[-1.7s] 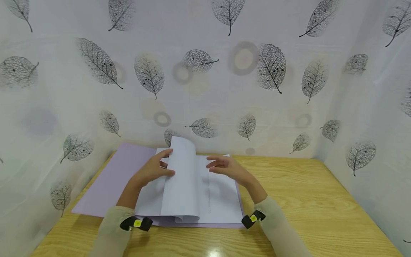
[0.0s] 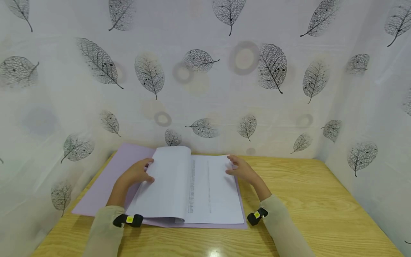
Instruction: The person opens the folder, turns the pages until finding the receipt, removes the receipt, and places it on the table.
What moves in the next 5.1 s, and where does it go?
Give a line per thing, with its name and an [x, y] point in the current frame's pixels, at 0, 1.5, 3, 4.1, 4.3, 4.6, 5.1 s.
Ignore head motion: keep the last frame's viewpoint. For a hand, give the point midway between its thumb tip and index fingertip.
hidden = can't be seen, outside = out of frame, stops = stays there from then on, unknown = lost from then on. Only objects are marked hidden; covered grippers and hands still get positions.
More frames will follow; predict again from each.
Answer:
left hand: [152, 171] [153, 177] [155, 179] [156, 179] [156, 179] stops
right hand: [227, 164] [227, 167] [229, 163] [225, 164] [223, 164] [219, 166] [212, 168]

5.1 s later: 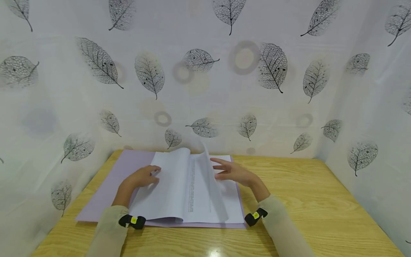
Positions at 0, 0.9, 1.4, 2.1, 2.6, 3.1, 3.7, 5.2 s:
white printed page: [207, 184] [204, 183] [202, 182] [198, 181] [193, 182] [192, 182] [182, 181] [167, 185]
left hand: [158, 176] [170, 158] [190, 156] [193, 162] [185, 168] [187, 167] [176, 166] [161, 183]
right hand: [212, 168] [207, 170] [204, 171] [204, 171] [204, 172] [204, 173] [210, 169] [219, 164]

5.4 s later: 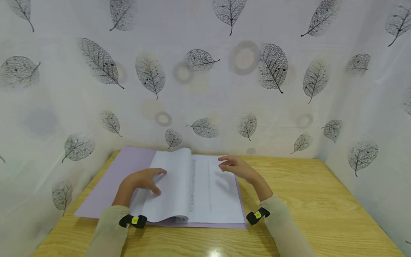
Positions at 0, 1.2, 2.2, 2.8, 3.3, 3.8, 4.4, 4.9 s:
right hand: [219, 164] [228, 166] [228, 165] [227, 164] [230, 159] [229, 162] [227, 160] [224, 160]

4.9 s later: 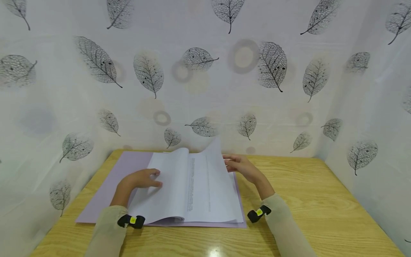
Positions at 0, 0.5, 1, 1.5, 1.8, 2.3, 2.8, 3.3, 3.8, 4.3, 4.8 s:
white printed page: [209, 184] [209, 184] [208, 184] [209, 184] [208, 184] [206, 183] [203, 183] [202, 182] [201, 182] [199, 181] [191, 182]
right hand: [223, 159] [219, 164] [217, 165] [214, 166] [213, 168] [210, 171] [207, 175] [205, 176] [204, 175] stops

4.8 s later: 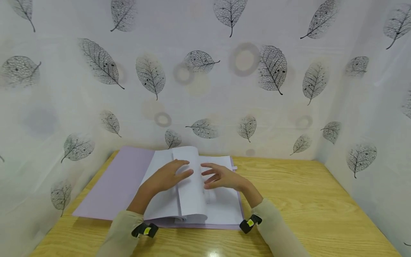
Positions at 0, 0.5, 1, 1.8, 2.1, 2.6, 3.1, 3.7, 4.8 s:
white printed page: [191, 183] [184, 185] [175, 186] [168, 186] [168, 186] stops
left hand: [190, 168] [188, 174] [183, 175] [175, 177] stops
right hand: [202, 176] [202, 176] [206, 172] [225, 160] [229, 159] [229, 163] [228, 167] stops

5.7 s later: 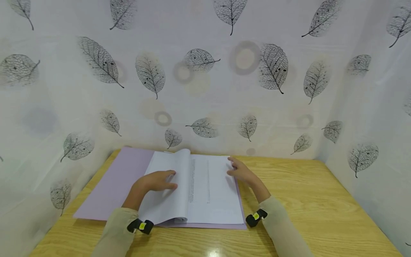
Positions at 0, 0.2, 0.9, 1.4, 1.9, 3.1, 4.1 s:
white printed page: [213, 189] [213, 189] [213, 189] [212, 187] [213, 187] [212, 185] [206, 185]
right hand: [228, 165] [228, 165] [230, 163] [231, 160] [231, 157] [226, 158] [214, 168]

